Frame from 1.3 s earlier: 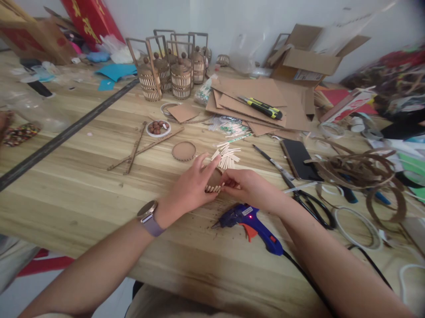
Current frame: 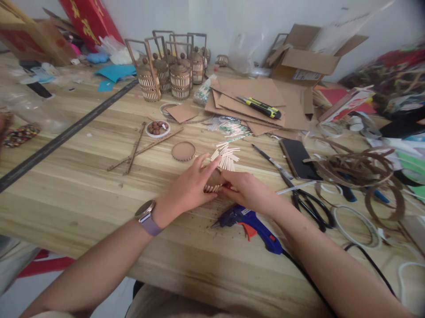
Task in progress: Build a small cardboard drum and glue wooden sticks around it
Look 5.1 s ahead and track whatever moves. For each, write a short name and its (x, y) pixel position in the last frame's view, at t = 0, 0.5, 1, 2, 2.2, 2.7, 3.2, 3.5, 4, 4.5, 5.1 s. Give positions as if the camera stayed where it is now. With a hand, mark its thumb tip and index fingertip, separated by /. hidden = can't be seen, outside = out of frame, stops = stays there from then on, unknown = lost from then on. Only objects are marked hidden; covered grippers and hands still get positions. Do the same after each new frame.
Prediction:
blue hot glue gun: (248, 219) (248, 219) (258, 211) (279, 194) (266, 198) (258, 201) (256, 201) (256, 201) (256, 201) (255, 201) (262, 198)
right hand: (222, 188)/(226, 191) (230, 190)/(235, 191) unknown

